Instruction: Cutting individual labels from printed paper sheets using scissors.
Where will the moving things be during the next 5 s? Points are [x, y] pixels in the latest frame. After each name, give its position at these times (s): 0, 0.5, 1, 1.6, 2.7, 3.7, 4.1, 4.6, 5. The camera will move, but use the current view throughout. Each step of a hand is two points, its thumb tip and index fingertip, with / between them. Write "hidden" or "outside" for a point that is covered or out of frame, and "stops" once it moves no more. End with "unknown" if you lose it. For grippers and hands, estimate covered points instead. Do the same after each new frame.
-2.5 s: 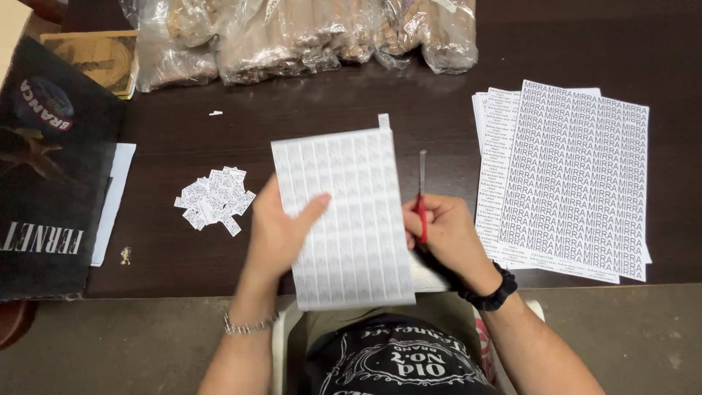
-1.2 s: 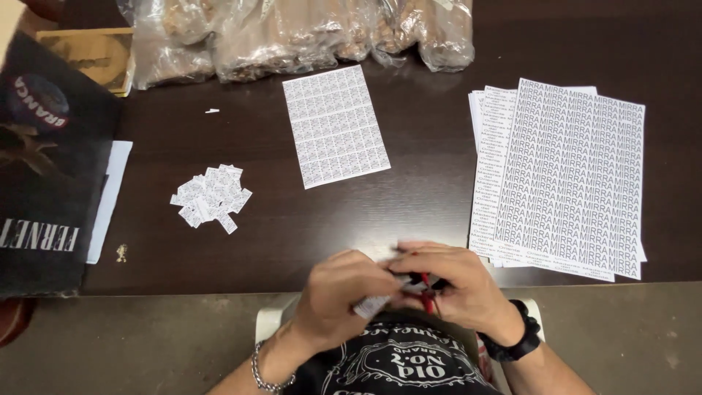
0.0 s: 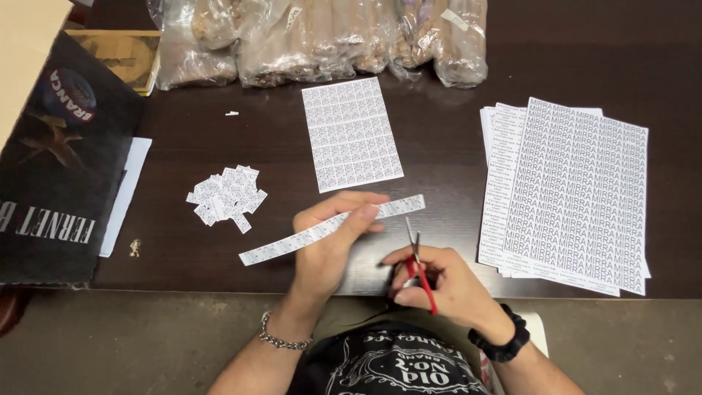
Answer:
red-handled scissors: [416, 259] [399, 246] [397, 239] [446, 209] [400, 234] [388, 242] [389, 241] [390, 238] [440, 209]
narrow strip of labels: [332, 226] [342, 235] [317, 237] [328, 219] [332, 226] [366, 217] [367, 219] [346, 220] [378, 224]
small cut paper label: hidden hidden [401, 204] [416, 206] stops
left hand: [375, 208]/[382, 210] [389, 218]/[388, 226] [380, 208]/[380, 216] [349, 209]/[351, 222] [370, 213]/[373, 222] [370, 217]/[372, 223] [369, 220]/[370, 223] [359, 217]/[363, 221] [375, 225]/[374, 228]
right hand: [392, 299]/[384, 266] [373, 279]/[379, 271] [371, 272]/[370, 258] [406, 226]/[411, 202] [373, 259]/[370, 247] [366, 275]/[367, 263] [362, 272]/[364, 266] [365, 269]/[364, 257] [396, 222]/[407, 200]

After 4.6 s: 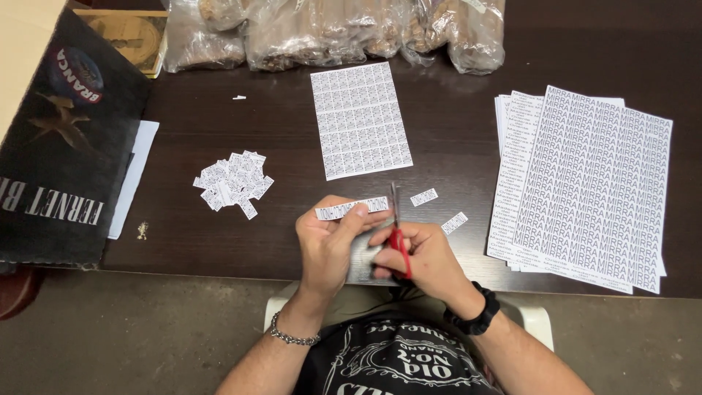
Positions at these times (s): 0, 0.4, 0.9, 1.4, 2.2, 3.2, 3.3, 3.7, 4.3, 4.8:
red-handled scissors: [396, 228] [449, 200] [391, 233] [391, 231] [486, 282] [516, 262] [507, 266] [552, 263] [580, 292] [515, 235]
small printed label sheet: [361, 121] [361, 121] [361, 121] [361, 121] [361, 121] [361, 121] [364, 119] [431, 220] [428, 244] [423, 249]
narrow strip of labels: [352, 208] [385, 214] [387, 201] [385, 204] [332, 208] hidden hidden hidden hidden hidden
left hand: [365, 206]/[369, 210] [382, 214]/[381, 218] [374, 206]/[379, 214] [372, 206]/[376, 218] [320, 222]/[303, 223] [350, 234]/[309, 163] [384, 243]/[355, 172] [363, 290]/[372, 290] [362, 275]/[392, 266] [331, 256]/[324, 215]
right hand: [370, 259]/[369, 247] [403, 212]/[414, 190] [368, 260]/[367, 244] [359, 258]/[363, 253] [522, 310]/[449, 302] [538, 299]/[476, 294] [524, 306]/[464, 297] [552, 278]/[499, 281] [567, 317]/[528, 300] [464, 241]/[494, 255]

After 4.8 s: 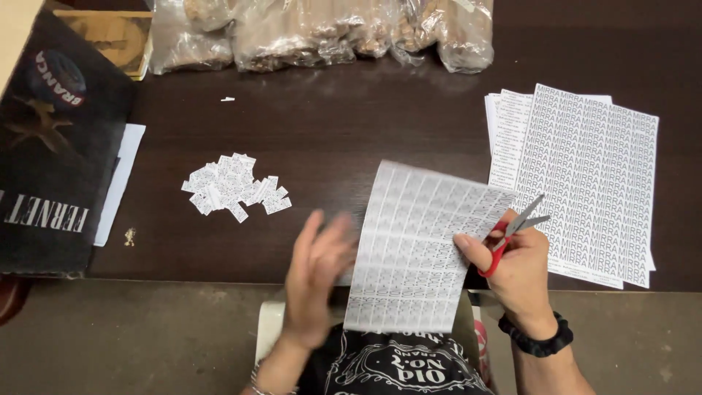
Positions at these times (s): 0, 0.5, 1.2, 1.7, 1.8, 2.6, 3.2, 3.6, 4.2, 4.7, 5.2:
red-handled scissors: [509, 232] [454, 238] [413, 246] [413, 244] [412, 243] [409, 239] [408, 239] [413, 238] [419, 242] [422, 243] [426, 241]
small printed label sheet: [417, 247] [319, 138] [333, 141] [337, 144] [335, 143] [338, 143] [333, 134] [348, 150] [360, 160] [360, 163] [366, 175]
left hand: [325, 256]/[317, 215] [321, 180]/[321, 176] [328, 183]/[282, 226] [330, 185]/[278, 225] [328, 185]/[275, 223] [330, 183]/[300, 199] [336, 188]/[273, 214] [346, 198]/[284, 218] [352, 208]/[293, 226] [353, 215]/[301, 231] [354, 222]/[310, 237]
right hand: [458, 238]/[488, 251] [431, 265]/[425, 259] [387, 281]/[382, 260] [388, 276]/[382, 258] [387, 276]/[381, 258] [387, 275]/[383, 254] [379, 265]/[381, 261] [384, 260]/[385, 259] [388, 262]/[393, 269] [388, 263]/[391, 264] [390, 262]/[395, 259]

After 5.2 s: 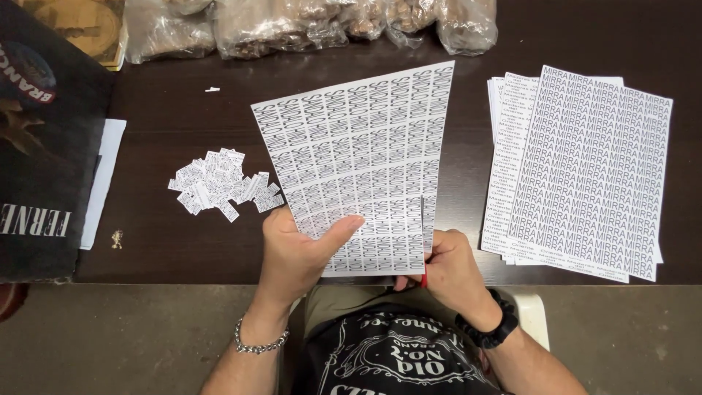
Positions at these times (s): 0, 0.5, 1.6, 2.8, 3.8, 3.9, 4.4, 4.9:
red-handled scissors: [423, 241] [423, 237] [424, 213] [422, 236] [426, 226] [425, 227] [428, 223] [428, 217]
small printed label sheet: [359, 173] [362, 186] [362, 202] [361, 225] [366, 244] [365, 246] [366, 255] [365, 267]
left hand: [348, 223]/[302, 240] [348, 231]/[310, 247] [341, 219]/[320, 232] [343, 230]/[325, 237] [353, 245]/[339, 251] [353, 246]/[339, 252] [357, 252]/[344, 257] [356, 259]/[346, 263]
right hand: [386, 264]/[392, 260] [376, 259]/[385, 253] [376, 264]/[386, 251] [374, 256]/[387, 255] [376, 251]/[390, 248] [374, 249]/[388, 248] [376, 247]/[390, 246] [377, 243]/[392, 240]

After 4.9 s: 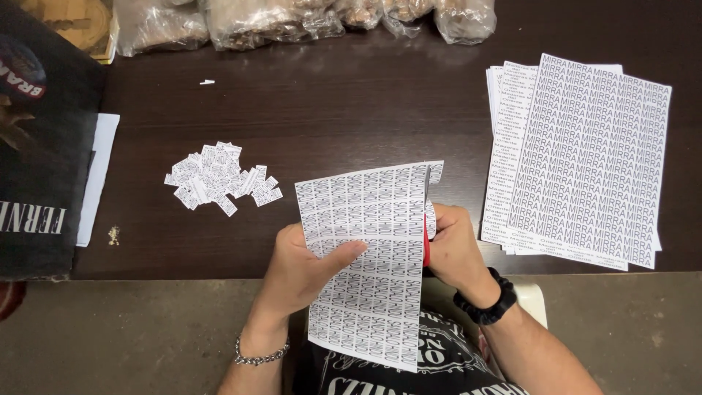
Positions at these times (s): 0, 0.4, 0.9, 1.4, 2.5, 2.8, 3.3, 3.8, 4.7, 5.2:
red-handled scissors: [426, 210] [424, 206] [445, 223] [458, 278] [414, 230] [420, 214] [469, 188] [399, 222] [397, 217] [462, 184]
small printed label sheet: [363, 261] [361, 262] [339, 172] [344, 180] stops
narrow strip of labels: hidden [429, 209] [438, 183] [435, 219] [369, 202] [343, 194] [354, 199] [355, 192] [338, 195] [366, 199]
small cut paper label: hidden hidden hidden hidden hidden hidden hidden hidden [408, 176] [377, 175]
left hand: [354, 253]/[344, 258] [367, 245]/[353, 248] [319, 156]/[247, 100] [432, 207]/[418, 256] [407, 196]/[415, 215] [392, 183]/[397, 194] [384, 201]/[385, 200] [380, 191]/[382, 210] [381, 191]/[387, 201] [367, 212]/[371, 216]
right hand: [375, 237]/[390, 234] [375, 226]/[388, 229] [409, 244]/[412, 248] [429, 313]/[430, 299] [380, 259]/[381, 252] [390, 236]/[384, 229] [422, 199]/[432, 177] [372, 251]/[372, 240] [367, 245]/[366, 237] [413, 197]/[424, 173]

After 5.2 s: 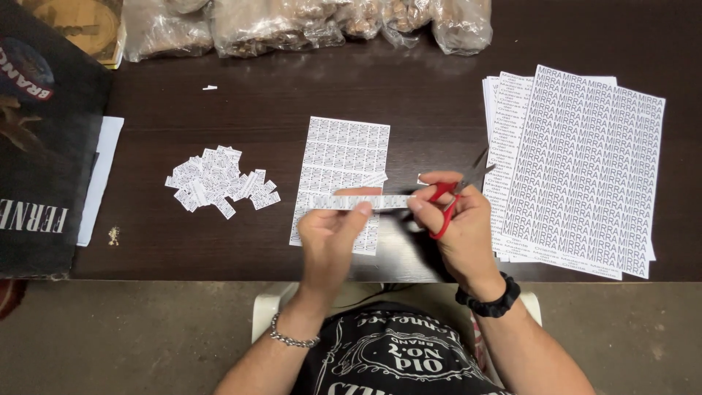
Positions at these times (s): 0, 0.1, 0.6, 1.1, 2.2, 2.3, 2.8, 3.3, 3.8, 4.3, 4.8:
red-handled scissors: [457, 189] [462, 188] [394, 223] [394, 223] [388, 235] [386, 233] [386, 226] [383, 222] [482, 260] [516, 241] [534, 227]
small printed label sheet: [341, 183] [341, 183] [341, 183] [341, 183] [341, 183] [341, 183] [341, 183] [341, 183] [341, 183] [341, 227] [309, 179]
narrow strip of labels: [363, 202] [350, 194] [370, 195] [372, 196] [369, 186] [377, 191] [382, 196] [361, 197] hidden hidden hidden
small cut paper label: [375, 179] [375, 179] [375, 179] [375, 179] [375, 179] [375, 179] [375, 179] [375, 179] [375, 179] [373, 228] [370, 211]
left hand: [364, 215]/[368, 219] [357, 196]/[363, 200] [379, 191]/[385, 216] [376, 193]/[385, 212] [354, 189]/[361, 198] [360, 193]/[367, 205] [376, 197]/[380, 212] [363, 197]/[367, 213] [358, 195]/[348, 198] [313, 288]/[332, 262] [289, 203]/[307, 206]
right hand: [410, 201]/[421, 178] [418, 199]/[425, 177] [364, 251]/[369, 247] [365, 251]/[363, 235] [363, 272]/[359, 240] [363, 265]/[358, 240] [358, 254]/[358, 242] [356, 254]/[356, 252] [480, 296]/[440, 287] [507, 278]/[462, 235] [479, 241]/[490, 201]

